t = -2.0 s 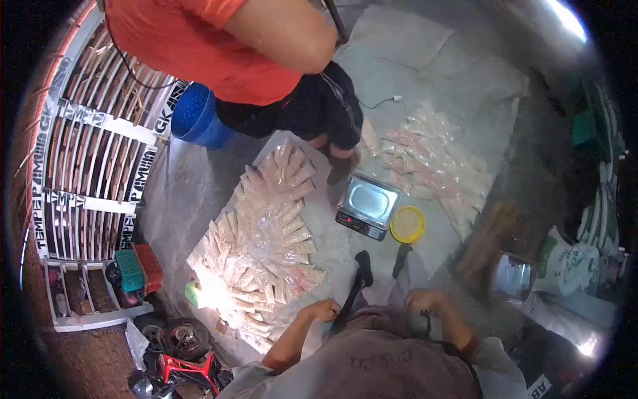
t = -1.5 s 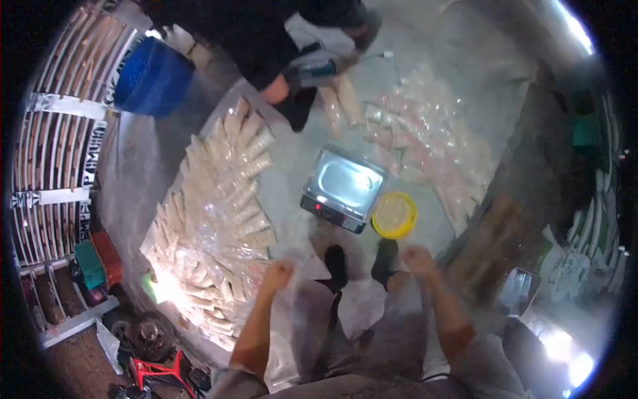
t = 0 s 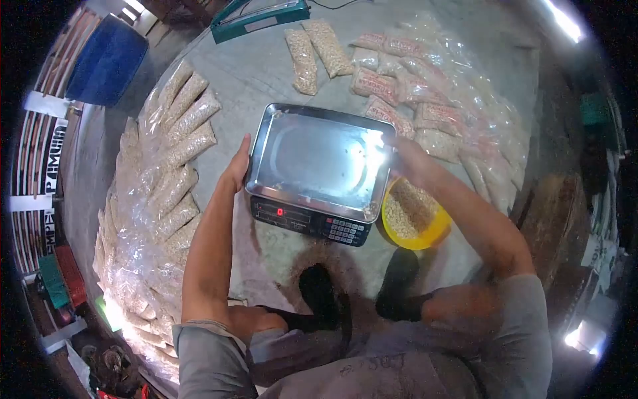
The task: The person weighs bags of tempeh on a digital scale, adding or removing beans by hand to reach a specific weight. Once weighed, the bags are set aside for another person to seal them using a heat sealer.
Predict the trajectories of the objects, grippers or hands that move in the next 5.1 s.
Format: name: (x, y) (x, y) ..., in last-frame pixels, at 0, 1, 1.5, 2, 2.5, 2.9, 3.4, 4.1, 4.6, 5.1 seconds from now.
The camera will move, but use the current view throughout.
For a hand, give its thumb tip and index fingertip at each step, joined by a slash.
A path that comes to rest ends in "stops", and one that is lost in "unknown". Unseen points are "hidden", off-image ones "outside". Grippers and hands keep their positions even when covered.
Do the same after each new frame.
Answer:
digital scale with steel pan: (317, 173) (295, 159) stops
yellow bowl of soybeans: (416, 211) (416, 211) (416, 211) (417, 206) (395, 228) stops
tempeh bag with red label: (439, 118) (439, 118) (439, 118) (439, 118) (439, 118) (439, 118) (440, 116) (358, 108) (272, 158) (283, 155)
left hand: (249, 133)/(268, 151) (218, 167)/(236, 185) (209, 184)/(204, 195) (211, 190)/(205, 199) (209, 188)/(208, 196) (213, 190)/(210, 197) (212, 183)/(213, 194) (93, 134)/(104, 134) unknown
right hand: (383, 134)/(382, 142) (343, 92)/(341, 94) (378, 117)/(376, 118) (404, 160)/(402, 154) (403, 188)/(398, 181) (476, 138)/(481, 123) (470, 117)/(470, 115) (379, 64)/(376, 60) (298, 141)/(295, 136) (395, 190)/(396, 184)

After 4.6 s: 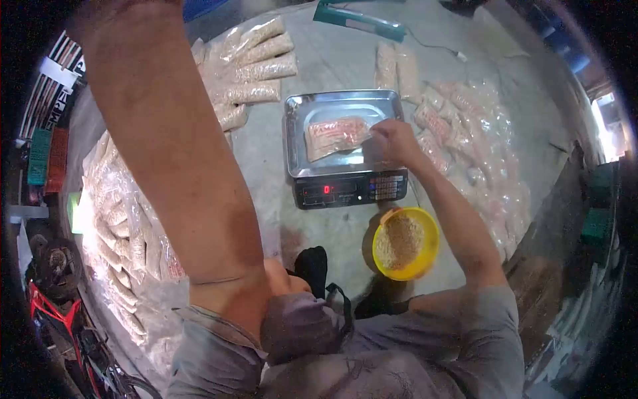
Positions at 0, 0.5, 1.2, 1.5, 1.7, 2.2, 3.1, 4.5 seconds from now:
yellow bowl of soybeans: (406, 243) (405, 242) (382, 245) stops
tempeh bag with red label: (337, 137) (349, 138) (349, 138) (349, 138) (349, 138) (359, 135) (350, 137) (344, 136)
right hand: (376, 131)/(374, 127) (423, 209)/(423, 206) (405, 214)/(407, 215) (421, 158)/(424, 161) (407, 123)/(404, 127) (388, 130)/(382, 126) (395, 129)/(393, 128) (407, 215)/(405, 210)

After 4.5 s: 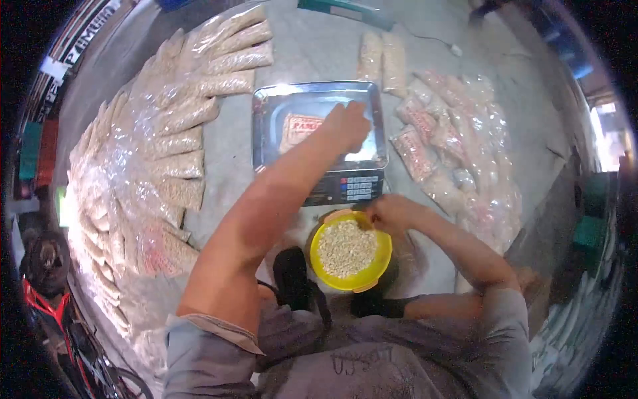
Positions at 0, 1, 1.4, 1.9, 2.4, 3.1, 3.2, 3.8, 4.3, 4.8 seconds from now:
tempeh bag with red label: (309, 133) (134, 273) (179, 234) (196, 239) stops
tempeh bag with red label: (412, 153) (412, 153) (444, 139) (313, 122) (318, 125) (315, 122) (315, 122) (315, 122) (315, 122) (325, 128)
left hand: (360, 137)/(366, 126) (166, 225)/(162, 229) (175, 225)/(170, 227) (173, 205)/(164, 192) (295, 129)/(300, 100) (248, 88)/(236, 85) (235, 99)/(230, 102) (243, 100)/(251, 111) (268, 96)/(255, 89) (314, 132)/(319, 111)
right hand: (375, 222)/(373, 216) (442, 156)/(445, 157) (462, 114)/(462, 114) (350, 105)/(348, 106) (367, 113)/(366, 109) (293, 108)/(290, 106) (275, 102)/(273, 100) (263, 158)/(265, 154) (364, 157)/(362, 152) (375, 169)/(370, 161)

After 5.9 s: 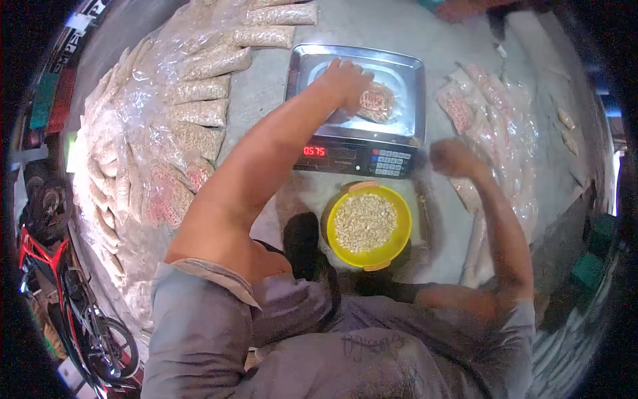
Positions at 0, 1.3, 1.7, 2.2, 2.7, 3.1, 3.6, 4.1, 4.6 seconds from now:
tempeh bag with red label: (367, 100) (355, 94) stops
left hand: (349, 107)/(369, 72) (213, 72)/(205, 82) (225, 80)/(216, 88) (224, 84)/(215, 93) (229, 80)/(218, 86) (238, 75)/(228, 79) (236, 80)/(224, 87) (233, 85)/(222, 89) (237, 81)/(225, 88)
right hand: (435, 158)/(436, 155) (457, 129)/(454, 128) (398, 104)/(393, 98) (403, 96)/(404, 93) (422, 132)/(414, 130) (374, 225)/(364, 217) (409, 104)/(408, 101) (391, 101)/(392, 95) (426, 114)/(419, 109)

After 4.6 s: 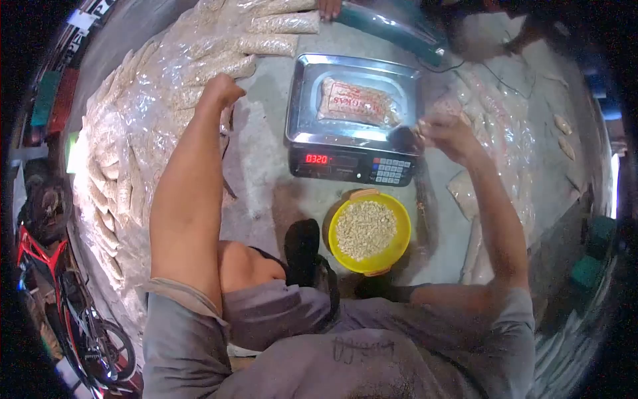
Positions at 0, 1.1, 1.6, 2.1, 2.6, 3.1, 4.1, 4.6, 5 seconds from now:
left hand: (242, 88)/(230, 95) (252, 85)/(240, 86) (253, 84)/(240, 89) (253, 86)/(242, 90) (253, 87)/(241, 90) (253, 87)/(241, 90) (264, 65)/(256, 65) (363, 49)/(349, 46) (307, 48)/(294, 48)
right hand: (426, 124)/(420, 119) (399, 167)/(397, 164) (381, 237)/(375, 231) (385, 234)/(378, 233) (403, 109)/(402, 104) (399, 106)/(396, 104) (387, 216)/(384, 213) (392, 214)/(393, 213) (385, 242)/(376, 237)

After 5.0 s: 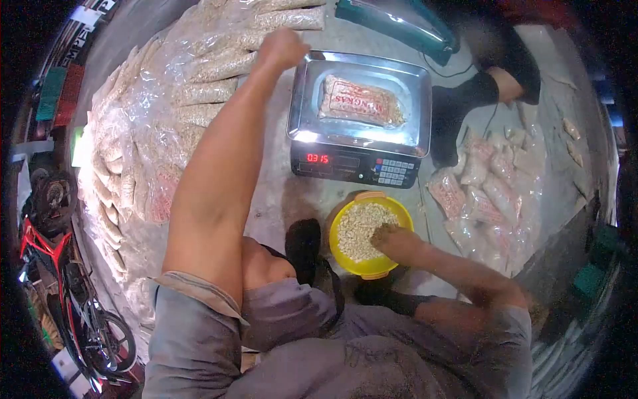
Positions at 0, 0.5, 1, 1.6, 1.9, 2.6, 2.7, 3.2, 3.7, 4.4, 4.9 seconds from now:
left hand: (308, 45)/(296, 45) (263, 66)/(254, 66) (259, 67)/(255, 65) (257, 67)/(252, 65) (261, 58)/(256, 58) (263, 57)/(258, 59) (263, 56)/(258, 58) (264, 56)/(258, 58) (260, 57)/(255, 59) (255, 60)/(252, 58) (255, 60)/(251, 60)
right hand: (385, 245)/(376, 240) (398, 207)/(394, 205) (399, 110)/(399, 107) (394, 208)/(386, 208) (378, 234)/(371, 232) (383, 232)/(373, 228) (381, 230)/(371, 227) (379, 232)/(371, 225) (379, 242)/(372, 236) (400, 112)/(399, 104) (415, 116)/(412, 113)

